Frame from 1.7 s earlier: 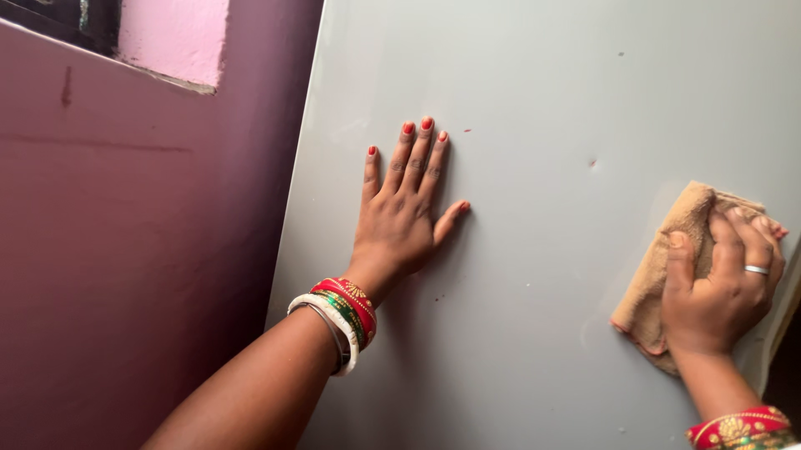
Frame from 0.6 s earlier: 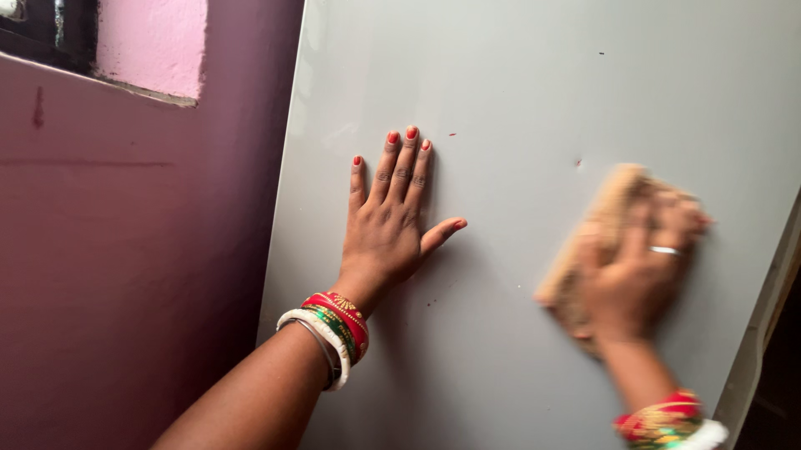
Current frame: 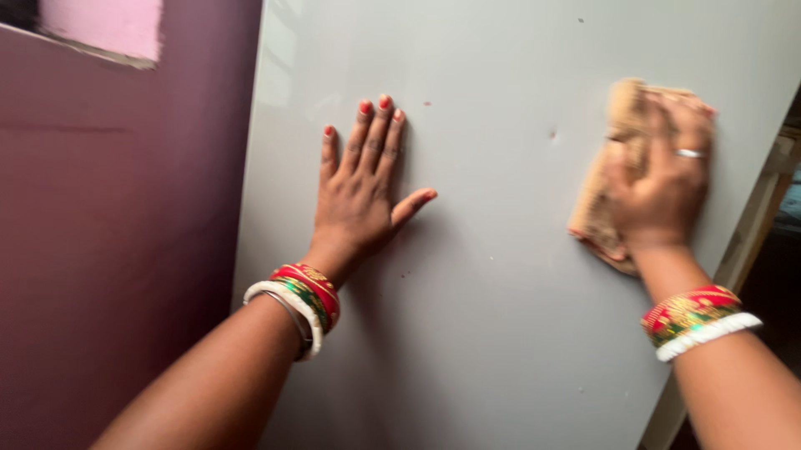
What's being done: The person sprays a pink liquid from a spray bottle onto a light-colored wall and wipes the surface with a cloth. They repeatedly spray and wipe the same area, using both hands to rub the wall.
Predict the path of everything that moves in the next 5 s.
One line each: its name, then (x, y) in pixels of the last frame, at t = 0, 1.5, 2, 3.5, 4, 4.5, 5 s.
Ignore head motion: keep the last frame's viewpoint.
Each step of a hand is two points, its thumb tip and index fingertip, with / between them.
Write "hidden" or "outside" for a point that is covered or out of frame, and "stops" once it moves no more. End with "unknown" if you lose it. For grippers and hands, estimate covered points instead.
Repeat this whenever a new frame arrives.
folded tan cloth: (638, 172) (628, 248) (436, 231) (501, 284) (624, 337) (388, 337) (552, 399)
left hand: (435, 192)/(394, 109) (422, 220)/(381, 143) (421, 218)/(381, 141) (398, 272)/(364, 201) (381, 306)/(352, 247) (354, 280)/(340, 230) (366, 328)/(337, 276)
right hand: (616, 153)/(646, 104) (613, 219)/(661, 186) (411, 224)/(417, 170) (474, 278)/(482, 230) (598, 313)/(646, 279) (353, 337)/(371, 293) (518, 386)/(558, 347)

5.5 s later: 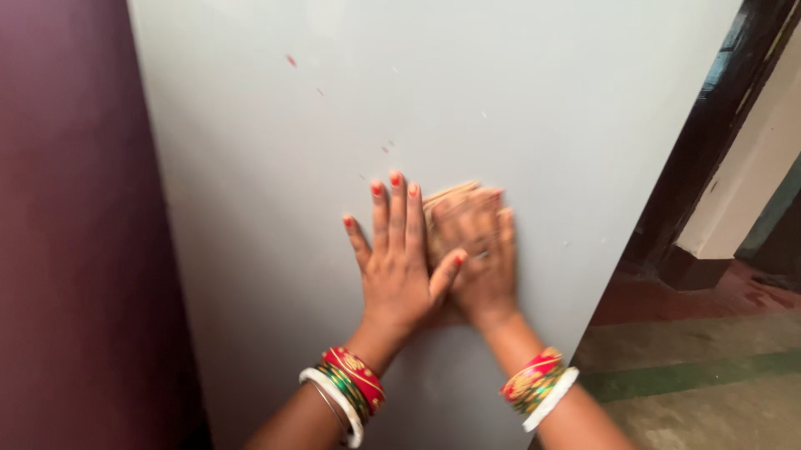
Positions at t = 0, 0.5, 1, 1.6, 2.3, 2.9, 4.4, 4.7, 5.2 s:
folded tan cloth: (461, 244) (463, 292) (466, 262) (476, 265) (432, 314) (384, 264) (449, 300) (426, 196) (449, 310)
left hand: (464, 248)/(407, 185) (450, 322)/(415, 262) (485, 263)/(458, 216) (501, 270)/(496, 220) (458, 321)/(442, 276) (403, 255)/(366, 212) (459, 296)/(440, 255) (439, 190)/(404, 134) (462, 310)/(450, 268)
right hand: (433, 249)/(442, 207) (423, 295)/(457, 260) (510, 262)/(528, 219) (521, 255)/(528, 218) (481, 270)/(498, 228) (491, 269)/(509, 229) (508, 234)/(534, 189) (516, 235)/(534, 193) (522, 239)/(532, 197)

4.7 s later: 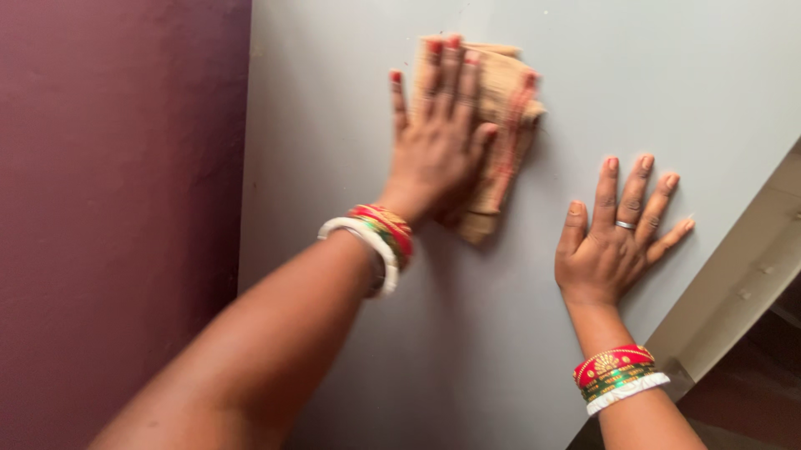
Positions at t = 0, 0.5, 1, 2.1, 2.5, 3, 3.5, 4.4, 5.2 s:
folded tan cloth: (478, 131) (478, 267) (408, 146) (419, 251) (511, 170) (404, 219) (480, 119) (456, 129) (447, 207)
left hand: (493, 126)/(469, 59) (493, 274)/(490, 222) (422, 130)/(386, 78) (438, 243)/(417, 194) (525, 156)/(526, 95) (418, 207)/(392, 159) (489, 102)/(485, 33) (471, 106)/(462, 38) (465, 200)/(459, 145)
right hand: (576, 201)/(611, 159) (582, 209)/(608, 165) (579, 213)/(602, 170) (574, 229)/(595, 184) (570, 235)/(591, 190) (567, 238)/(586, 196) (562, 242)/(583, 201) (560, 251)/(581, 210) (586, 111)/(644, 53)

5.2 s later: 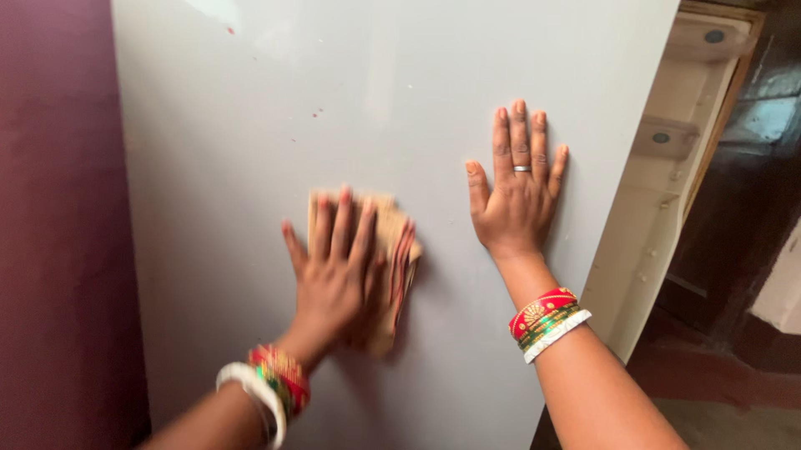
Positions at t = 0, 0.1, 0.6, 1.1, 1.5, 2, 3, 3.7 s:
folded tan cloth: (363, 265) (365, 216) (332, 259) (319, 151) (366, 233) (293, 181) (362, 182) (529, 200)
left hand: (379, 255)/(364, 205) (379, 200)/(362, 147) (346, 240)/(313, 194) (328, 124)/(290, 77) (385, 212)/(354, 162) (308, 161)/(275, 111) (380, 163)/(321, 105) (378, 183)/(341, 116)
right hand: (468, 163)/(502, 111) (469, 163)/(500, 113) (474, 163)/(500, 115) (460, 174)/(488, 124) (461, 205)/(491, 159) (462, 207)/(488, 161) (450, 184)/(468, 136) (518, 176)/(562, 140)

